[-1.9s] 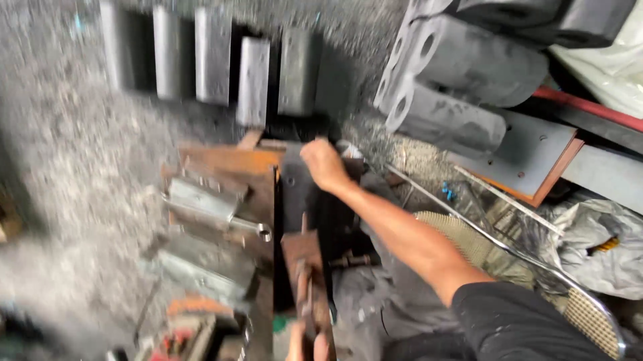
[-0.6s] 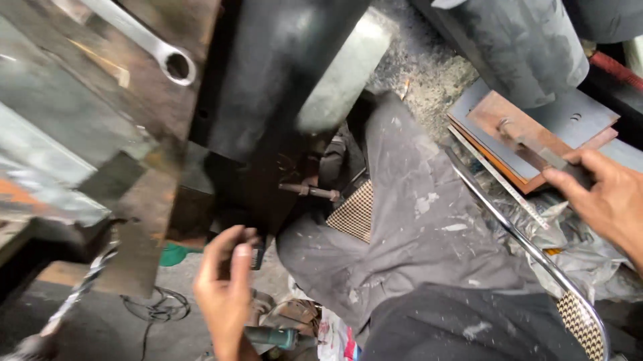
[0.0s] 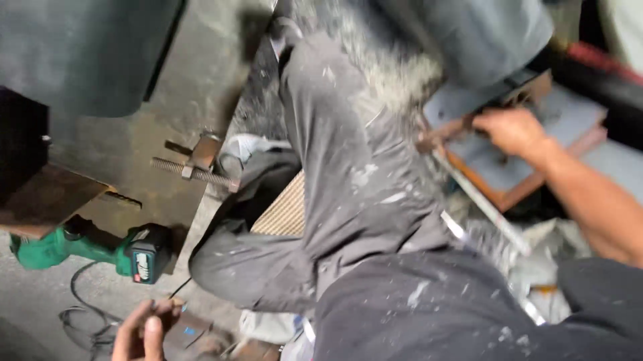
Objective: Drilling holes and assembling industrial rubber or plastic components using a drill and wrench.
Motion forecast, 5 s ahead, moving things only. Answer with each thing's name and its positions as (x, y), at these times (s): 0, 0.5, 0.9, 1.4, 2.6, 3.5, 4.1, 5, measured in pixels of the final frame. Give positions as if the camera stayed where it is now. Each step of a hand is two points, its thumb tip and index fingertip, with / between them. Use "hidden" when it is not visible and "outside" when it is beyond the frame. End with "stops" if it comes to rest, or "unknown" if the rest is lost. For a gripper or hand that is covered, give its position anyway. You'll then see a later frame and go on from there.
rusty steel clamp bracket: (487, 113) (486, 95) (507, 117) stops
black rubber fender with drilled holes: (90, 50) (90, 50) (90, 50) (90, 46) outside outside hidden hidden
green cordless blower: (85, 249) (85, 249) (85, 249) (85, 249) (85, 249) (85, 249) (85, 249) (128, 327)
left hand: (145, 321)/(144, 308) (168, 319)/(165, 303) (184, 257)/(172, 240) (96, 159)/(100, 144) outside (274, 25)/outside (216, 244)/(198, 231) (136, 307)/(139, 292)
right hand: (487, 130)/(477, 128) (494, 105)/(488, 106) (460, 162)/(453, 149) outside outside outside (310, 128)/(302, 110) (275, 185)/(262, 169)

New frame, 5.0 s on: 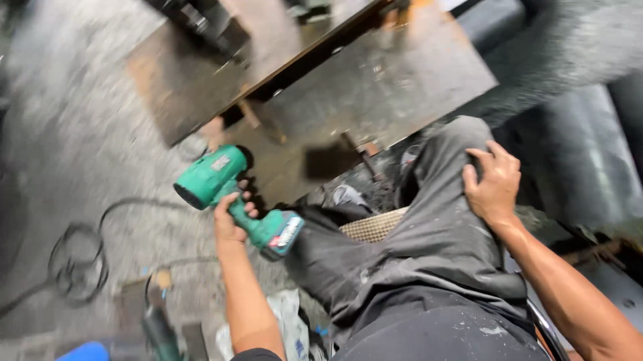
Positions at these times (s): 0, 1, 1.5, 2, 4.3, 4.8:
green cordless blower: (233, 201) (311, 212) (270, 240) (241, 174) (324, 173) (450, 164)
left hand: (235, 195)/(243, 185) (320, 206)/(320, 203) (280, 233)/(285, 230) (218, 163)/(252, 160) unknown
right hand: (465, 169)/(469, 151) (475, 168)/(481, 151) (474, 165)/(478, 153) (478, 169)/(482, 159) (541, 206)/(543, 200) (532, 222)/(530, 215)

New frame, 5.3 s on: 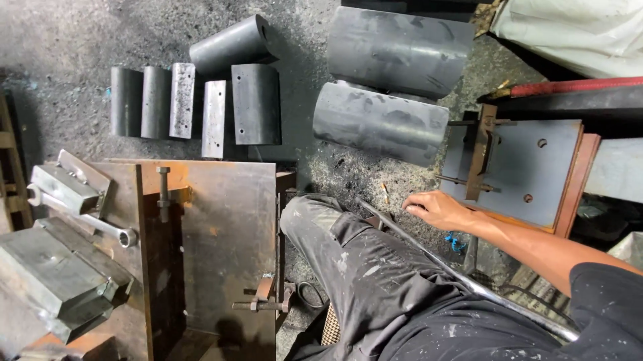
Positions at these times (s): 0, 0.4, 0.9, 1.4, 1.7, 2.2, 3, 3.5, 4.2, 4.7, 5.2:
green cordless blower: (286, 234) (348, 121) (453, 49) (404, 136) (299, 225) (292, 227) (321, 190) (354, 177) (432, 154) (442, 163) (432, 178)
black rubber fender: hidden outside outside outside outside (393, 50) (364, 96) (346, 75) (457, 39) (455, 57) (498, 77)
left hand: (249, 349)/(255, 351) (356, 133)/(354, 140) (416, 90)/(412, 88) (393, 178)/(396, 164) (318, 242)/(321, 245) (324, 247)/(325, 226) (370, 210)/(371, 197) (394, 209)/(390, 205) (415, 211)/(410, 210) (403, 210)/(401, 211) (398, 235)/(399, 231)
right hand: (407, 210)/(405, 208) (388, 224)/(390, 221) (404, 248)/(398, 246) (489, 21)/(460, 30) outside (411, 87)/(391, 87) (384, 152)/(371, 136) (399, 79)/(393, 52) (403, 109)/(401, 81) (416, 160)/(431, 135) (442, 76)/(463, 56)

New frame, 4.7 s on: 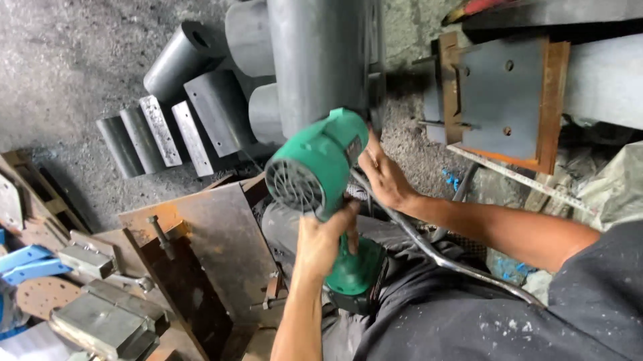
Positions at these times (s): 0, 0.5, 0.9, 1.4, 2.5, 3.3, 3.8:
green cordless blower: (330, 196) (338, 204) (329, 231) (309, 248) (293, 292) (264, 338) (254, 348)
black rubber fender: (323, 60) (350, 79) (314, 76) hidden (267, 119) (320, 153) (260, 257)
left hand: (355, 211)/(355, 211) (356, 237)/(358, 232) (357, 243)/(355, 239) (356, 246)/(351, 250) (334, 296)/(330, 271) (343, 324)/(343, 299) (320, 350)/(324, 341)
right hand: (369, 143)/(381, 109) (373, 39)/(392, 5) (368, 166)/(363, 157) unknown

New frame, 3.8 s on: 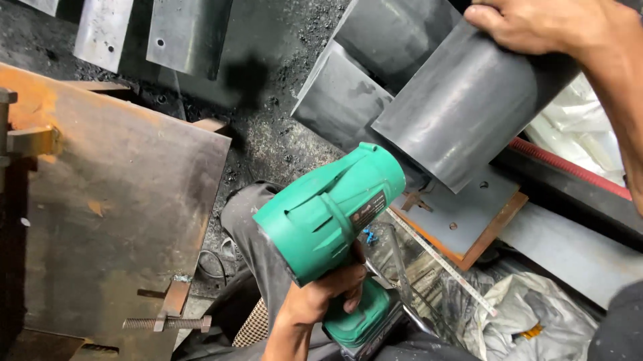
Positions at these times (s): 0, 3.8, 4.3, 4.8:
green cordless blower: (337, 241) outside stops
black rubber fender: (472, 100) hidden (417, 142) outside
left hand: (360, 271)/(360, 265) (325, 120)/(334, 124) (349, 175)/(341, 164) (159, 351)/(153, 335)

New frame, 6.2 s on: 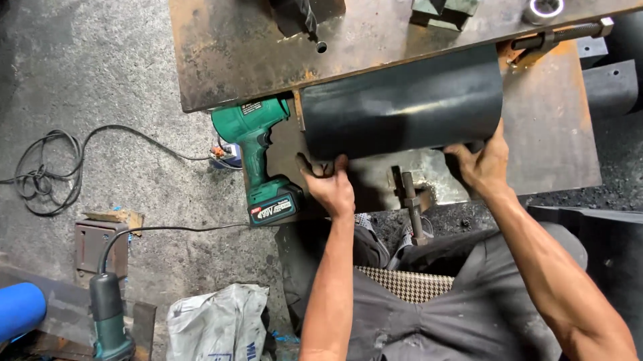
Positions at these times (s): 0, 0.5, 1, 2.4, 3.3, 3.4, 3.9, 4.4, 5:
black rubber fender: (402, 103) (385, 96) (393, 94) stops
welded silver steel block: (444, 12) (444, 12) (444, 12) (404, 124) (406, 127) (409, 124) (418, 125) (411, 123) (404, 123)
left hand: (345, 157)/(303, 151) (331, 133)/(283, 129) (364, 137)/(330, 119) (403, 186)/(397, 124) (366, 155)/(396, 111) (368, 154)/(398, 108) (364, 136)/(400, 106) (358, 141)/(395, 106) (362, 145)/(393, 103)
right hand: (445, 144)/(480, 111) (429, 122)/(464, 84) (502, 145)/(512, 126) (513, 157)/(513, 154) (407, 238)/(415, 224) (412, 233)/(416, 224) (421, 231)/(408, 231) (432, 222)/(408, 225) (426, 219)/(406, 225)

